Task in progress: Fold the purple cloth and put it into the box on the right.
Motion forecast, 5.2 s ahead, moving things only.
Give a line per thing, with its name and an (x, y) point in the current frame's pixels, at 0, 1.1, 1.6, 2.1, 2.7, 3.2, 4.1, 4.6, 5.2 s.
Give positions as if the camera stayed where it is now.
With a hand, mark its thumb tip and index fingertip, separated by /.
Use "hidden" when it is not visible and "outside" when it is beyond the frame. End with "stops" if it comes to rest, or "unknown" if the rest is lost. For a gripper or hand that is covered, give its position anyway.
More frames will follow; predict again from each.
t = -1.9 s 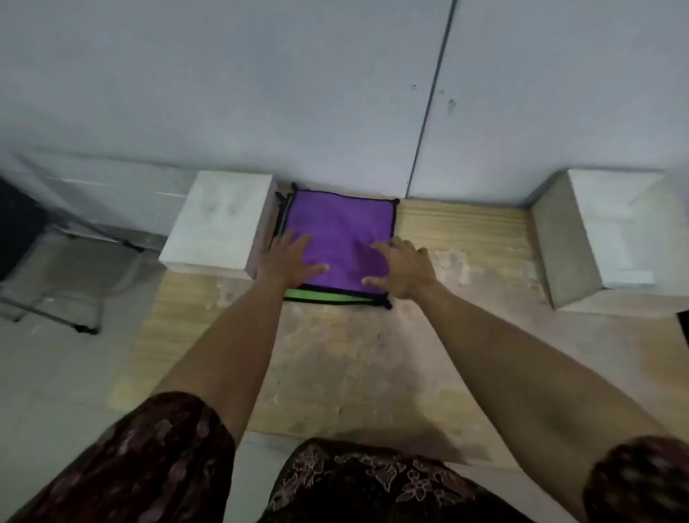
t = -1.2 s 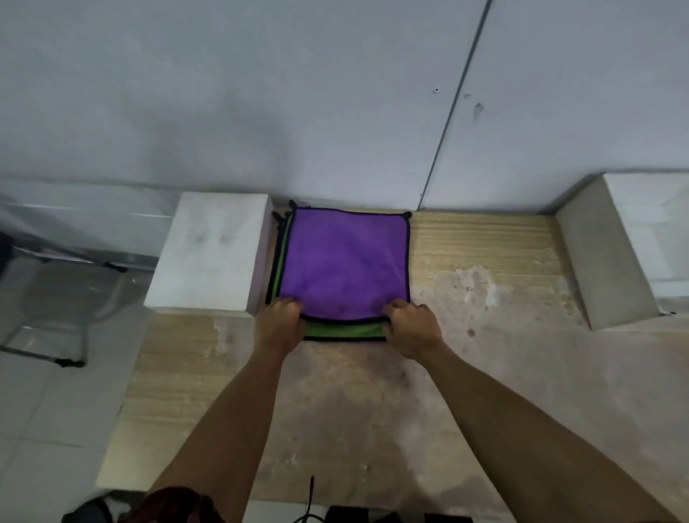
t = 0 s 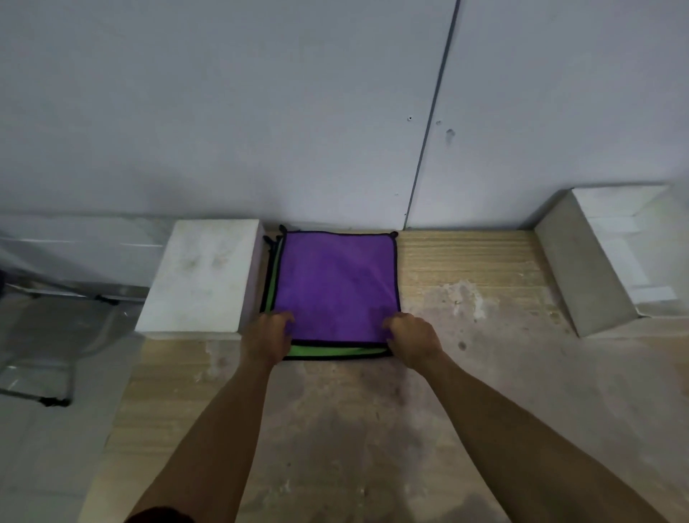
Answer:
purple cloth with gray back: (337, 288) (375, 245) (486, 280) (475, 339) (499, 418) (474, 354) (471, 351) (470, 364) (501, 367)
left hand: (289, 338)/(293, 319) (321, 235)/(325, 229) (433, 271)/(429, 261) (416, 354)/(411, 347) (431, 423)/(429, 421) (416, 331)/(409, 327) (406, 357)/(401, 347) (421, 370)/(403, 370) (478, 348)/(470, 343)
right hand: (394, 338)/(389, 329) (451, 239)/(445, 235) (569, 279)/(585, 275) (555, 336)/(550, 358) (639, 404)/(595, 423) (575, 318)/(546, 333) (536, 334)/(540, 329) (458, 412)/(473, 347) (469, 423)/(488, 353)

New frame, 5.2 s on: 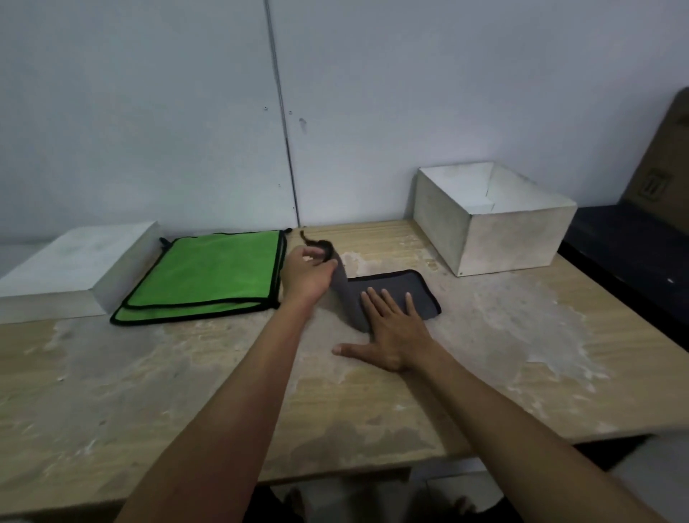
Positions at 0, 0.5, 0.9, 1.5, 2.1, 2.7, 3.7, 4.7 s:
purple cloth with gray back: (371, 291) (394, 285) (393, 292) (397, 298) (396, 294) (387, 289) (427, 134) (498, 147)
left hand: (335, 261)/(325, 254) (433, 283)/(418, 285) (380, 331)/(381, 298) (369, 305)/(371, 316) (359, 270)/(351, 283) (383, 312)/(380, 280) (408, 169)/(396, 169) (475, 166)/(470, 169)
right hand: (337, 345)/(364, 289) (425, 339)/(452, 289) (413, 315)/(404, 296) (428, 301)/(429, 310) (412, 273)/(419, 270) (394, 297)/(389, 281) (448, 180)/(459, 170) (504, 157)/(507, 170)

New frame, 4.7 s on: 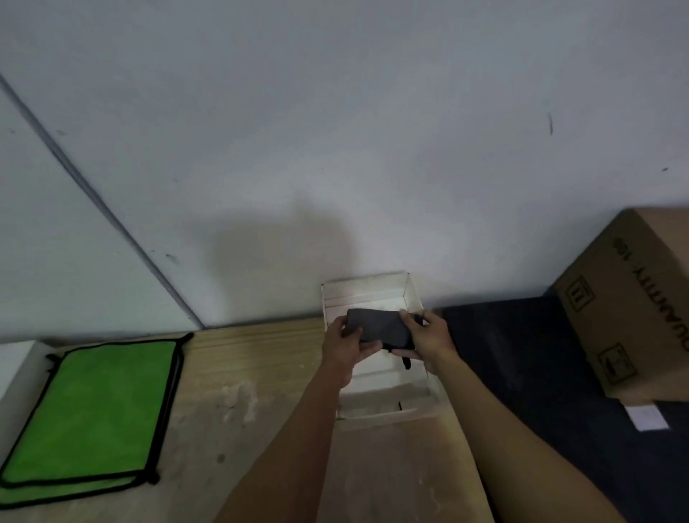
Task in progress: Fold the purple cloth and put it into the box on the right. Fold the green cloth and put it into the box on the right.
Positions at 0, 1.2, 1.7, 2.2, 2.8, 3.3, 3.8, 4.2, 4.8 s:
purple cloth with gray back: (380, 327) (381, 362) (381, 365) (376, 368) (376, 368) (376, 368) (376, 368) hidden hidden
left hand: (362, 330)/(361, 323) (360, 357)/(351, 367) (362, 360)/(358, 363) (372, 329)/(356, 338) (309, 332)/(277, 289) (161, 373)/(138, 323) (91, 412)/(74, 373) (74, 455)/(63, 423) (25, 487)/(41, 470)
right hand: (399, 312)/(402, 322) (391, 342)/(391, 357) (387, 344)/(392, 362) (387, 322)/(388, 334) (328, 318)/(353, 275) (204, 355)/(241, 304) (110, 414)/(136, 367) (110, 480)/(118, 432) (128, 480)/(127, 453)

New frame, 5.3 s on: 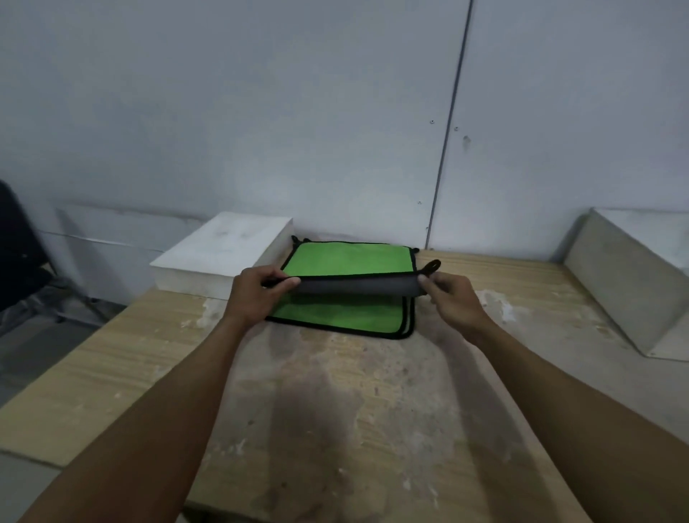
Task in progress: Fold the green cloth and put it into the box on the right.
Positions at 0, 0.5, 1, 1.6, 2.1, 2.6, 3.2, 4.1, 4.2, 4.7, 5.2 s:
green cloth with gray back: (353, 276) (415, 331) (480, 416) (464, 390) (459, 385) (473, 389) (524, 398) (523, 393) (527, 393) (519, 369) (508, 368)
left hand: (297, 282)/(294, 283) (354, 325)/(331, 345) (395, 388)/(395, 394) (403, 342)/(383, 347) (396, 367)/(354, 364) (418, 355)/(413, 358) (591, 379)/(569, 387) (506, 434)/(501, 403) (508, 409)/(496, 405) (519, 347)/(486, 369) (498, 339)/(470, 353)
right hand: (421, 279)/(425, 299) (508, 306)/(530, 343) (596, 389)/(637, 436) (545, 355)/(573, 381) (444, 446)/(469, 364) (441, 454)/(472, 369) (586, 492)/(612, 396) (574, 478)/(541, 397) (577, 484)/(544, 398) (556, 361)/(560, 377) (546, 353)/(561, 347)

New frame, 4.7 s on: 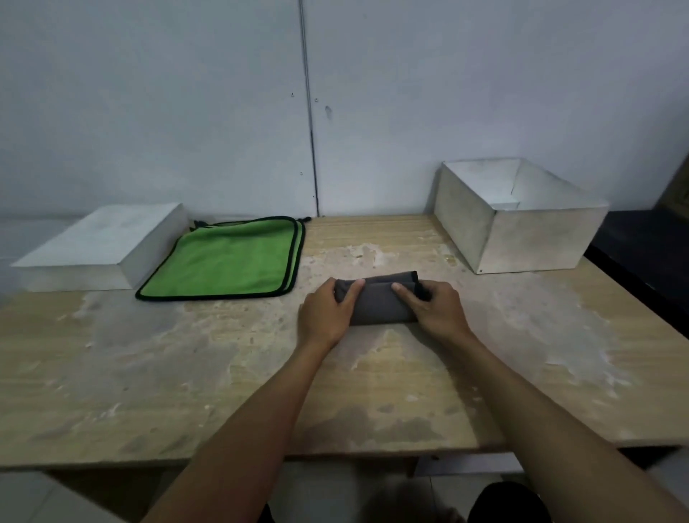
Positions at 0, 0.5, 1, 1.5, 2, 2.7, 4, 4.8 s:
green cloth with gray back: (377, 300) (375, 301) (364, 302) (376, 301) (376, 282) (401, 149) (532, 118) (503, 199)
left hand: (361, 279)/(344, 303) (360, 279)/(339, 296) (350, 280)/(340, 286) (375, 322)/(368, 286) (361, 283)/(356, 284) (378, 145)/(369, 180) (504, 127)/(496, 148) (484, 200)/(475, 215)
right hand: (393, 285)/(399, 298) (395, 283)/(407, 276) (358, 329)/(370, 282) (385, 313)/(391, 282) (392, 305)/(395, 290) (427, 145)/(423, 189) (535, 124)/(533, 147) (497, 203)/(510, 211)

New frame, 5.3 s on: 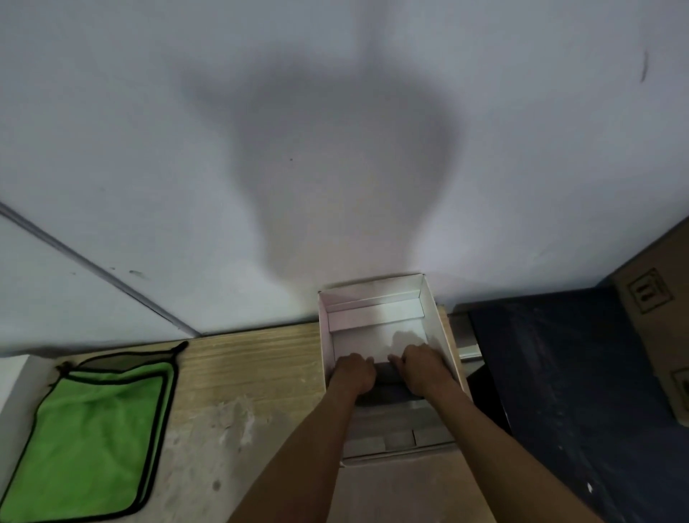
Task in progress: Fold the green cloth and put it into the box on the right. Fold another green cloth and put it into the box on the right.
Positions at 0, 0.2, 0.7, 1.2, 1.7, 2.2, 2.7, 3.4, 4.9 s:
green cloth with gray back: (86, 448) (86, 448) (86, 448) (86, 448) (86, 448) (86, 448) (86, 448) (87, 446) outside
left hand: (366, 356)/(359, 372) (360, 351)/(358, 361) (373, 325)/(366, 328) (328, 346)/(288, 287) (183, 383)/(143, 318) (142, 415)/(101, 359) (52, 511)/(35, 456) (20, 517)/(20, 500) outside
right hand: (395, 353)/(402, 358) (395, 346)/(401, 360) (393, 320)/(393, 341) (348, 340)/(384, 293) (200, 374)/(241, 312) (152, 408)/(181, 350) (108, 501)/(120, 449) (109, 512)/(119, 490) outside

